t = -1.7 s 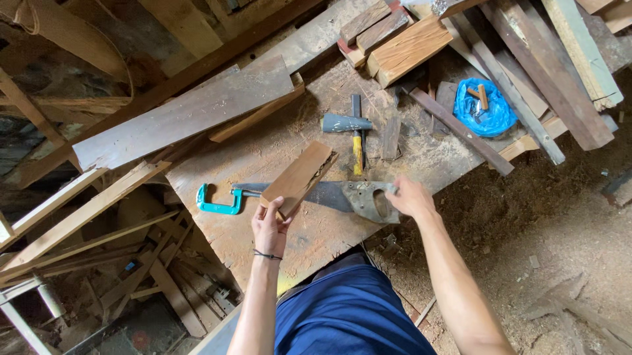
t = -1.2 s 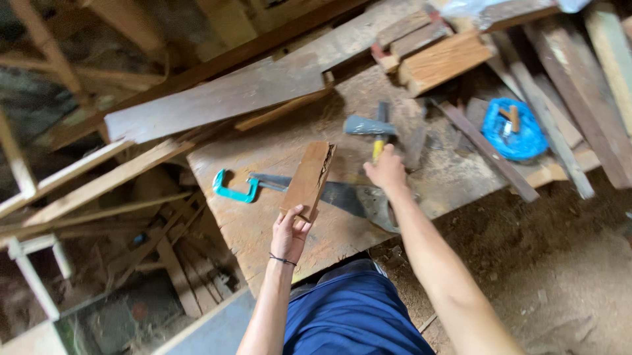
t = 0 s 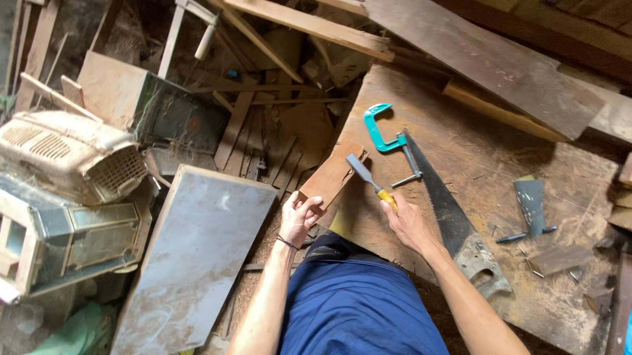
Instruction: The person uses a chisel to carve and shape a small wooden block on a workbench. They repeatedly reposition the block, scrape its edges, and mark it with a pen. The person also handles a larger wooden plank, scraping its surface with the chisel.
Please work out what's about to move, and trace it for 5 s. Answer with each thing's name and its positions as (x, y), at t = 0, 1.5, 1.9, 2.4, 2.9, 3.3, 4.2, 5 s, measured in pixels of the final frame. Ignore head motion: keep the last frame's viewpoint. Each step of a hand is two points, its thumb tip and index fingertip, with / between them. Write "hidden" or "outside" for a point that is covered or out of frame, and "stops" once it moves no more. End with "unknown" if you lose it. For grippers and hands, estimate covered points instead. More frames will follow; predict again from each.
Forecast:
yellow-handled chisel: (379, 190) (377, 179) (372, 186) (393, 172) (384, 191) (380, 197) (380, 193) (379, 184)
left hand: (318, 199)/(311, 195) (305, 187)/(299, 171) (315, 191)/(306, 172) (314, 194)/(308, 176) (316, 189)/(309, 171) (327, 187)/(314, 176) (304, 172)/(302, 168) (296, 172)/(298, 170)
right hand: (383, 205)/(387, 200) (372, 195)/(376, 200) (367, 194)/(372, 201) (381, 197)/(383, 200) (380, 203)/(384, 211) (379, 212)/(387, 218) (377, 206)/(381, 209) (370, 196)/(374, 198)

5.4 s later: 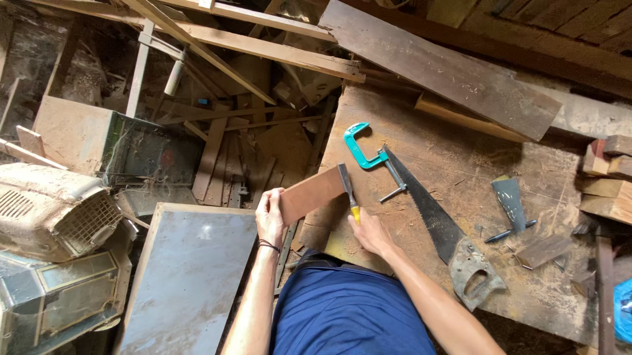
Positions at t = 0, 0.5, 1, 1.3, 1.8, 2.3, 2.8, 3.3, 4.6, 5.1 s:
small reddish-brown wooden block: (312, 193) (311, 192) (314, 189) (316, 191) (330, 189) (329, 199) (321, 214) (330, 204) (359, 202) (361, 209)
yellow-handled chisel: (354, 204) (350, 195) (315, 228) (367, 196) (386, 194) (381, 209) (389, 216) (394, 220) (388, 251) (396, 241)
left hand: (275, 191)/(283, 192) (268, 191)/(284, 189) (248, 195)/(278, 186) (302, 208)/(286, 184) (303, 207)/(316, 176) (300, 219)/(312, 194) (312, 234)/(299, 220) (328, 228)/(318, 212) (359, 212)/(341, 202) (366, 202)/(354, 190)
right hand: (353, 212)/(358, 215) (344, 211)/(351, 213) (324, 238)/(331, 233) (365, 204)/(371, 213) (386, 205)/(390, 211) (381, 216)/(381, 233) (387, 229)/(391, 235) (392, 233)/(396, 237) (389, 265)/(389, 235) (396, 256)/(396, 228)

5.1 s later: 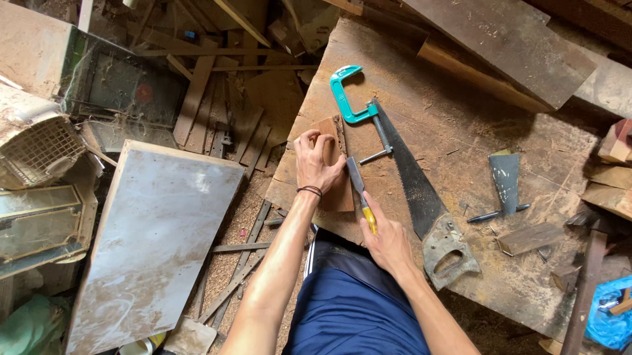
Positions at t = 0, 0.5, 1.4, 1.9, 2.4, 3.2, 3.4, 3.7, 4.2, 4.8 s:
yellow-handled chisel: (364, 203) (362, 202) (356, 195) (353, 191) (357, 188) (354, 184) (358, 184) (354, 183) (354, 182) (353, 173)
left hand: (340, 158)/(330, 142) (318, 124)/(316, 119) stops
right hand: (362, 220)/(367, 190) (362, 219)/(364, 189) (357, 208)/(358, 179) (354, 206)/(355, 175) (356, 204)/(358, 172) (354, 201)/(355, 170) (355, 199)/(359, 169) (354, 200)/(355, 171) (351, 199)/(357, 169) (351, 188)/(355, 158)

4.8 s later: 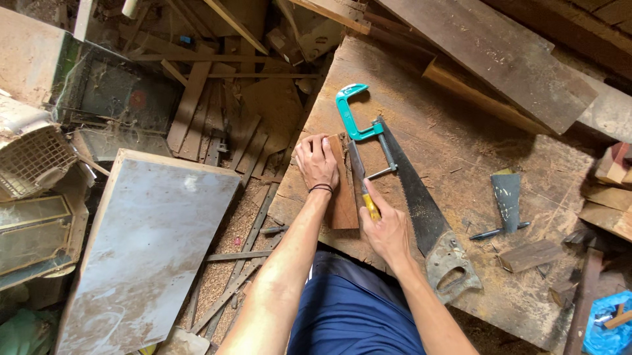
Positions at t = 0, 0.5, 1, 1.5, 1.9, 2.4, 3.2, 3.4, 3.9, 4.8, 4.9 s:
yellow-handled chisel: (365, 192) (364, 196) (363, 198) (368, 198) (361, 198) (362, 201) (355, 199) (358, 194) (381, 170) (363, 163) (367, 156)
right hand: (364, 208)/(368, 177) (360, 213)/(365, 183) (361, 215)/(365, 185) (363, 216)/(370, 186) (356, 217)/(363, 185) (358, 218)/(363, 188) (351, 215)/(356, 186) (354, 210)/(358, 180) (375, 182)/(386, 155) (362, 176)/(364, 149) (365, 168)/(369, 144)

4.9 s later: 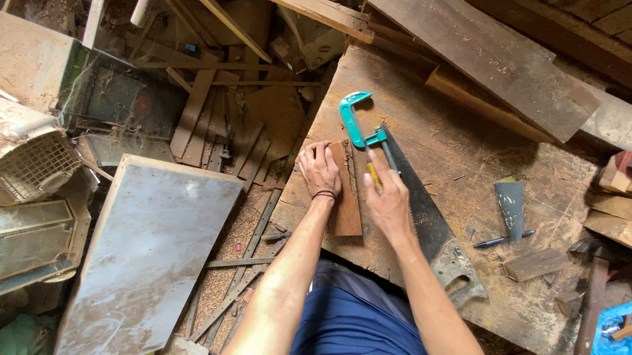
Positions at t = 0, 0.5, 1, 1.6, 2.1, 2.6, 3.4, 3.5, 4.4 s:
yellow-handled chisel: (370, 165) (381, 180) (368, 185) (368, 179) (359, 189) (360, 191) (363, 190) (363, 190) (397, 184)
right hand: (368, 177)/(372, 153) (385, 199)/(391, 180) (378, 214)/(376, 187) (361, 195)/(373, 172) (354, 201)/(362, 177) (357, 206)/(363, 180) (358, 200)/(363, 175) (363, 205)/(367, 181) (392, 196)/(398, 179)

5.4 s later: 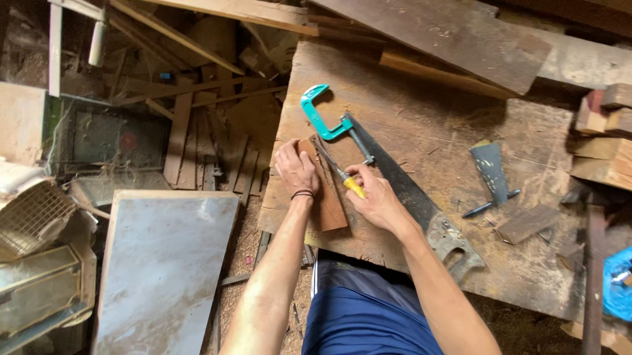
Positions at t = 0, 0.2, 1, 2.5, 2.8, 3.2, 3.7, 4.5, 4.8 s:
yellow-handled chisel: (346, 178) (343, 171) (345, 140) (352, 128) (339, 144) (344, 157) (346, 149) (348, 151) (353, 147)
right hand: (348, 194)/(349, 172) (348, 192)/(346, 167) (317, 133)/(319, 126) (322, 120)/(320, 114) (319, 133)/(317, 129) (319, 140)/(318, 132) (320, 137)/(319, 130) (320, 136)/(321, 129) (327, 133)/(327, 128)

